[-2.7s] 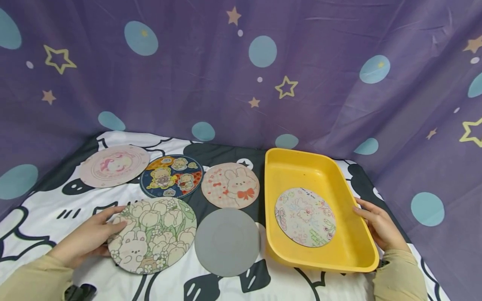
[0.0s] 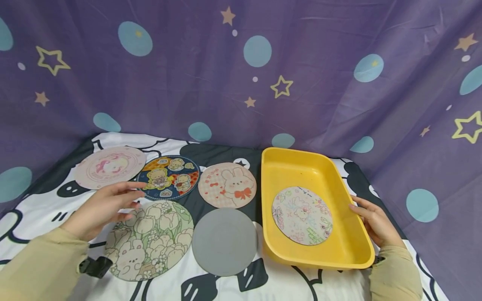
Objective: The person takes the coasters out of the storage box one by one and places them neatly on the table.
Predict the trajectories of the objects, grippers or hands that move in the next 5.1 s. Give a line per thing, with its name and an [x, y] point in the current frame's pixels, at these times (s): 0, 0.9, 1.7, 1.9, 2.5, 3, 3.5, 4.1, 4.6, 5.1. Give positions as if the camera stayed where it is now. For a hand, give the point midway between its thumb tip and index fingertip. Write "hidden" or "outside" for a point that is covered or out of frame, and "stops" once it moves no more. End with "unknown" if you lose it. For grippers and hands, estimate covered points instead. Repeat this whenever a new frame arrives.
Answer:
left hand: [138, 188] [167, 175] [191, 166] [197, 166] [214, 164] [228, 163] [240, 159] [256, 154] [267, 151] [272, 156]

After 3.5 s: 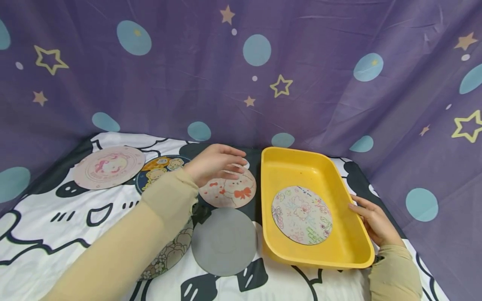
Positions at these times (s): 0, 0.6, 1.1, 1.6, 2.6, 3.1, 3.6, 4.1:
left hand: [240, 159] [256, 154] [266, 150] [272, 156] [292, 163] [287, 169] [287, 176] [286, 183]

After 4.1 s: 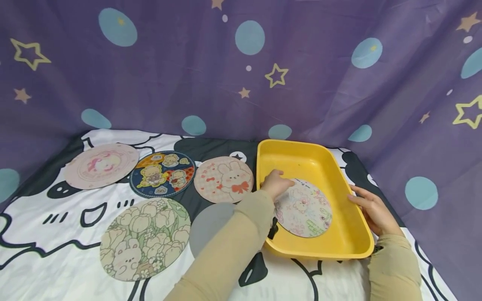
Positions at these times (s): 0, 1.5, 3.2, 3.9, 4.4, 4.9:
white coaster with colorful doodles: [302, 207] [308, 206] [318, 181] [323, 167] [305, 165] [283, 162]
left hand: [283, 177] [291, 188] [296, 170] [296, 157] [278, 159] [256, 157]

